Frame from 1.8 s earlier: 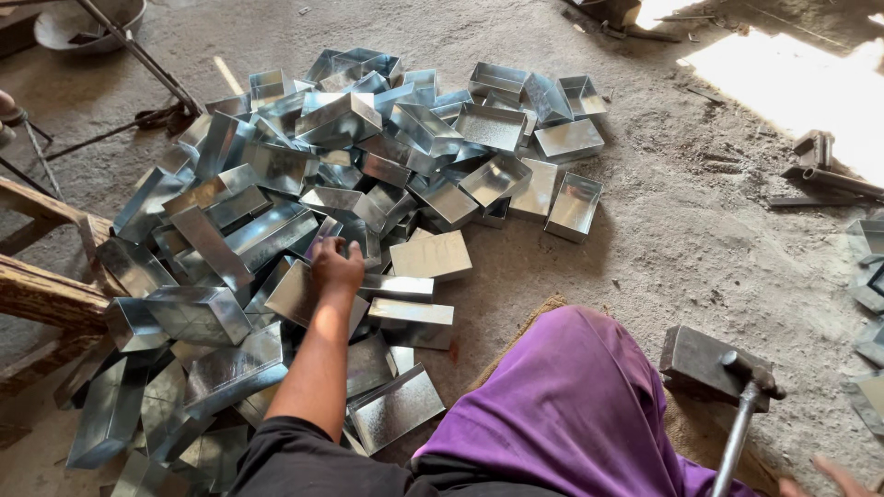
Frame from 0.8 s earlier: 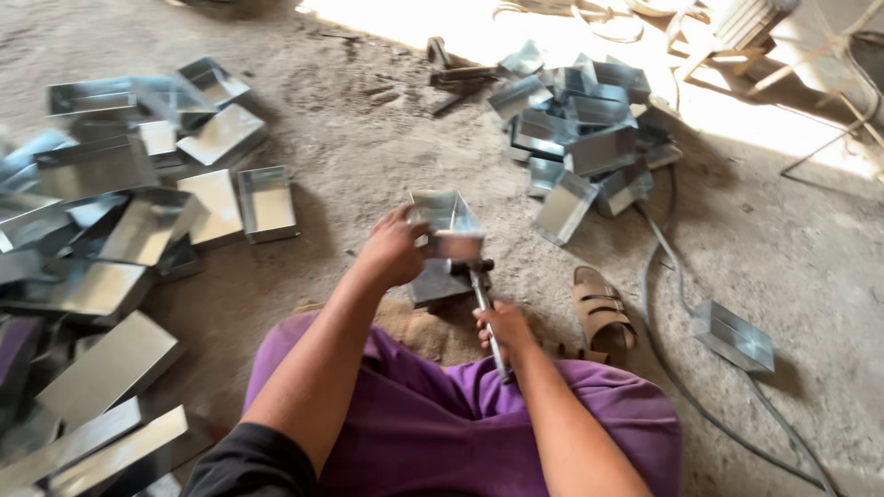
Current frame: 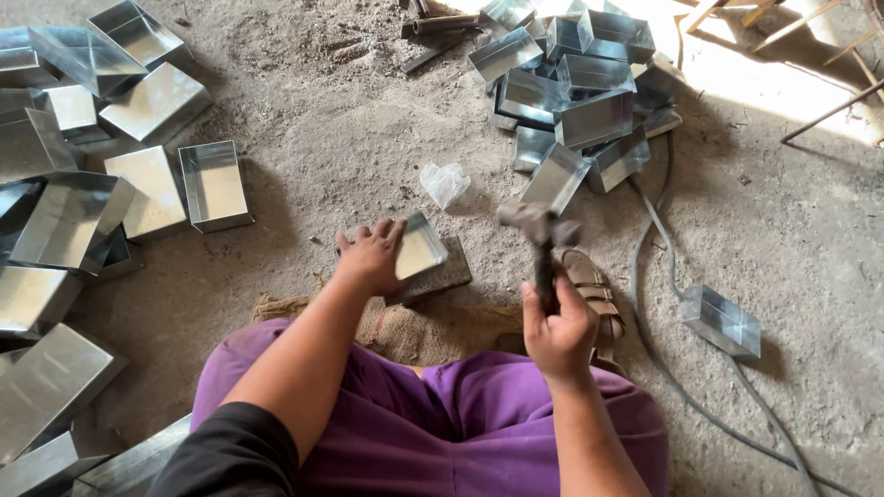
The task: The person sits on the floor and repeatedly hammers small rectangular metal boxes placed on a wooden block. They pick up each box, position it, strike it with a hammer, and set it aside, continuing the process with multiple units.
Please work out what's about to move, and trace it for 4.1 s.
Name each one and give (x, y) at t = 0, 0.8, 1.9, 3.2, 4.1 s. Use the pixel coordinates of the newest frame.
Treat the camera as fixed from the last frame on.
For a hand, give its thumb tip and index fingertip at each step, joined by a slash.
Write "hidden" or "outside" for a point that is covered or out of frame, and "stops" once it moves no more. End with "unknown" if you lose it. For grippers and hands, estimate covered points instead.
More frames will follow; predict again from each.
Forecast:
rectangular sheet metal box: (413, 248) (409, 250) (437, 234) (396, 261) (435, 228)
ball-peen hammer: (543, 251) (494, 260) (527, 276) (509, 279) (455, 276)
left hand: (408, 290)/(401, 210) (399, 290)/(400, 212) (441, 279)/(405, 201) (410, 266)/(382, 213) (435, 274)/(411, 195)
right hand: (529, 280)/(541, 258) (487, 295)/(495, 275) (545, 304)/(542, 291) (509, 286)/(510, 283) (509, 297)/(509, 286)

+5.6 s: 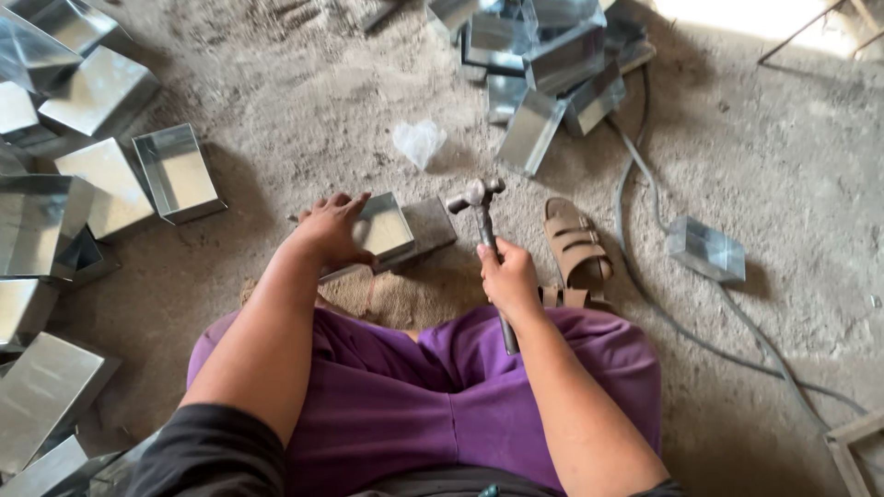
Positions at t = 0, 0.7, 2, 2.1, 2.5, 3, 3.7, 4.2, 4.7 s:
rectangular sheet metal box: (370, 233) (394, 234) (418, 220) (422, 222) (421, 252) (384, 215) (387, 207) stops
ball-peen hammer: (488, 237) (481, 236) (405, 189) (421, 189) (513, 240) (484, 241) (419, 266) (420, 259) (443, 250)
left hand: (374, 270)/(367, 193) (369, 219)/(372, 205) (401, 223)/(398, 199) (401, 223)/(395, 196) (399, 227)/(401, 215) (349, 218)/(341, 213) (340, 204)/(342, 207) (344, 204)/(340, 202) (344, 212)/(340, 208)
right hand: (479, 248)/(478, 262) (481, 266)/(488, 247) (444, 219)/(445, 199) (454, 234)/(459, 195) (507, 268)/(511, 245) (489, 277)/(497, 250) (436, 293)/(437, 263) (435, 290)/(435, 262) (455, 284)/(459, 259)

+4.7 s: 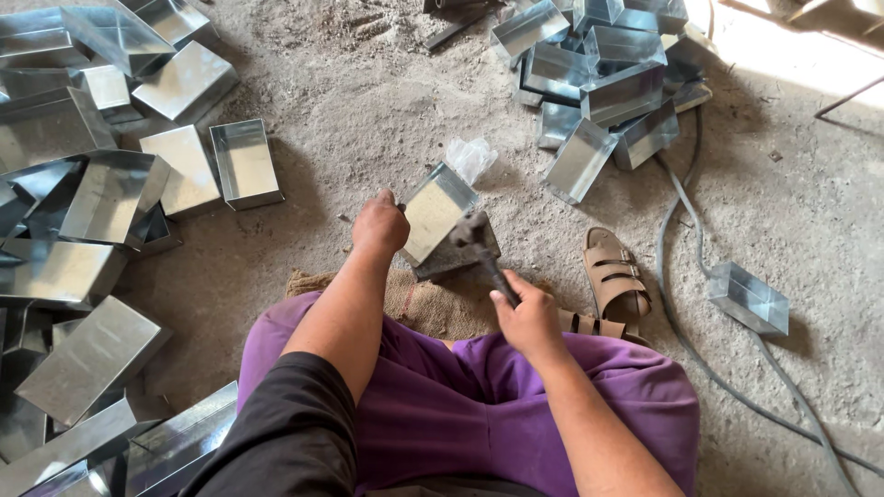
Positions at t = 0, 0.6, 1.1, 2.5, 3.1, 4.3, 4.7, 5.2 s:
rectangular sheet metal box: (434, 213) (437, 252) (440, 228) (473, 227) (423, 218) (428, 222) (482, 230) (484, 238)
ball-peen hammer: (488, 260) (523, 268) (524, 264) (817, 294) (829, 295) (537, 231) (790, 306) (520, 185)
left hand: (395, 214)/(391, 210) (427, 225)/(412, 222) (424, 206)/(429, 186) (443, 213)/(451, 195) (443, 222)/(455, 212) (449, 218)/(455, 206) (452, 219)/(452, 200) (454, 222)/(457, 210)
right hand: (496, 294)/(502, 271) (521, 292)/(526, 284) (524, 291)/(530, 276) (797, 296)/(773, 267) (789, 306)/(828, 256) (538, 268)/(547, 248) (635, 257)/(651, 234) (522, 236)/(533, 212)

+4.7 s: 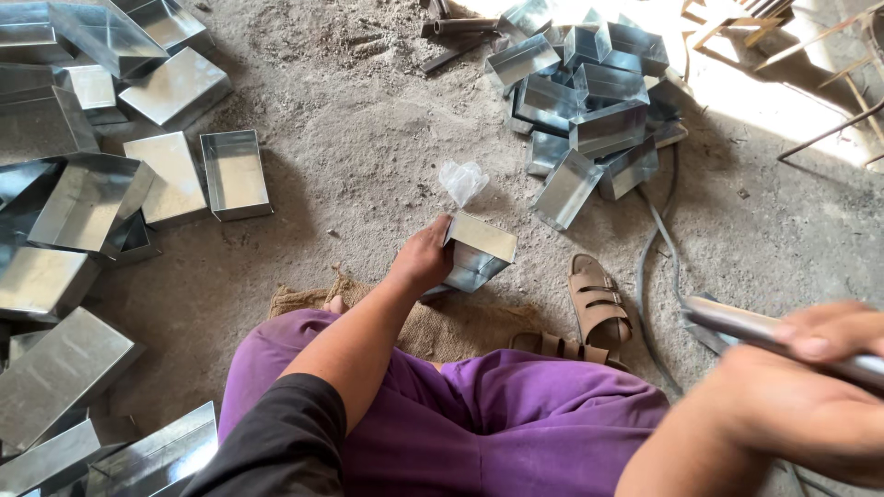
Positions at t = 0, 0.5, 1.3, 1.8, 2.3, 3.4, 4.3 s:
rectangular sheet metal box: (477, 251) (479, 259) (419, 243) (420, 247) (473, 255) (421, 253) (418, 251)
ball-peen hammer: (787, 338) (524, 212) (509, 274) (531, 262) (592, 209) (544, 261) (558, 271)
left hand: (448, 239)/(448, 221) (450, 243)/(453, 230) (438, 245)/(449, 242) (443, 240)/(448, 233) (445, 243)/(444, 226) (431, 245)/(446, 242) (416, 293)/(415, 213)
right hand: (640, 287)/(655, 265) (526, 261)/(537, 238) (525, 300)/(528, 281) (532, 292)/(539, 273) (548, 253)/(549, 254) (541, 290)/(549, 269) (542, 301)/(546, 283)

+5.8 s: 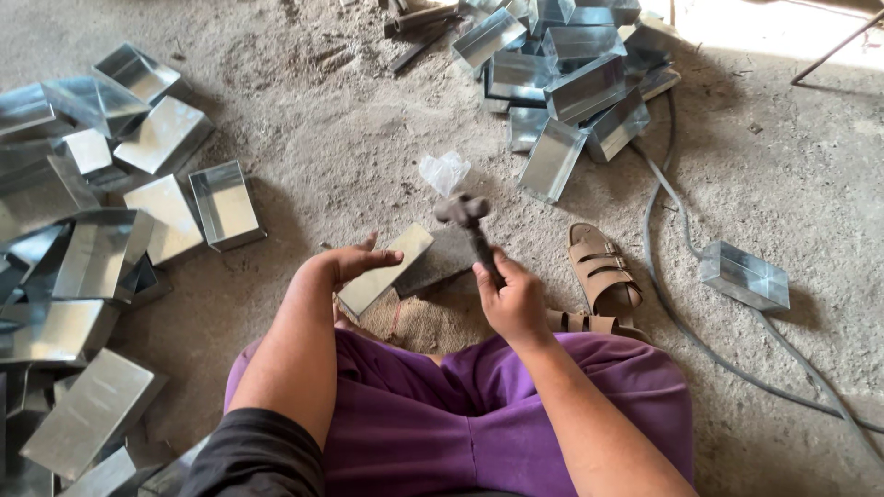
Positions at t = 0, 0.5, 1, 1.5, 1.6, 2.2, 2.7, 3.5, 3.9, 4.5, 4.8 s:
rectangular sheet metal box: (385, 269) (393, 257) (425, 223) (426, 217) (426, 219) (386, 272) (398, 252) (390, 258) (390, 258) (394, 239) (408, 243)
ball-peen hammer: (477, 240) (488, 263) (614, 202) (504, 244) (495, 244) (544, 240) (497, 247) (506, 282) (501, 276) stops
left hand: (400, 258)/(369, 231) (410, 271)/(383, 210) (433, 268)/(398, 198) (436, 267)/(392, 195) (437, 268)/(393, 195) (397, 260)/(384, 249) (400, 291)/(393, 221) (374, 207)/(332, 178) (381, 208)/(343, 190) (399, 267)/(404, 235) (397, 278)/(406, 217)
right hand: (479, 266)/(481, 253) (486, 277)/(486, 272) (581, 255)/(578, 247) (505, 278)/(510, 257) (499, 277)/(502, 259) (521, 267)/(519, 261) (496, 270)/(502, 261) (498, 285)/(498, 293) (494, 281)/(496, 288) stops

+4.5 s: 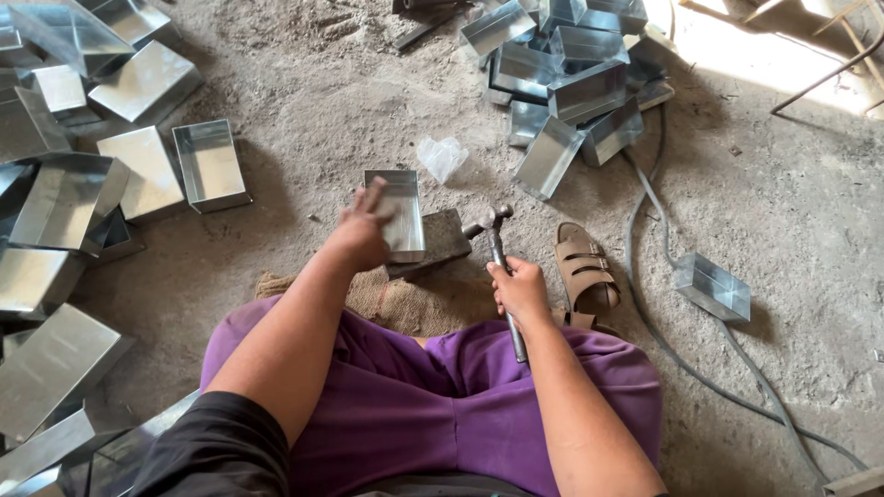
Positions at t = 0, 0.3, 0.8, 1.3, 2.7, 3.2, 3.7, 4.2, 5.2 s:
rectangular sheet metal box: (395, 215) (408, 221) (417, 229) (396, 224) (602, 56) outside outside outside hidden
ball-peen hammer: (500, 262) (500, 262) (493, 249) (464, 251) (470, 248) (473, 308) (463, 314) (462, 317) (469, 287)
dark rectangular block: (434, 243) (434, 243) (434, 243) (434, 243) (434, 243) (434, 243) (413, 223) (420, 220) (432, 214)
left hand: (397, 244)/(404, 212) (394, 256)/(408, 194) (419, 267)/(394, 194) (389, 272)/(386, 191) (595, 72)/(611, 7) (362, 205)/(318, 208) (396, 208)/(361, 221) (403, 194)/(372, 199) (261, 314)/(251, 289)
right hand: (490, 266)/(490, 271) (491, 266)/(490, 272) (487, 265)/(494, 263) (470, 269)/(475, 253) (469, 281)/(478, 270) (463, 308)/(462, 281) (454, 314)/(448, 288) (454, 313)/(446, 291) (458, 301)/(460, 276)

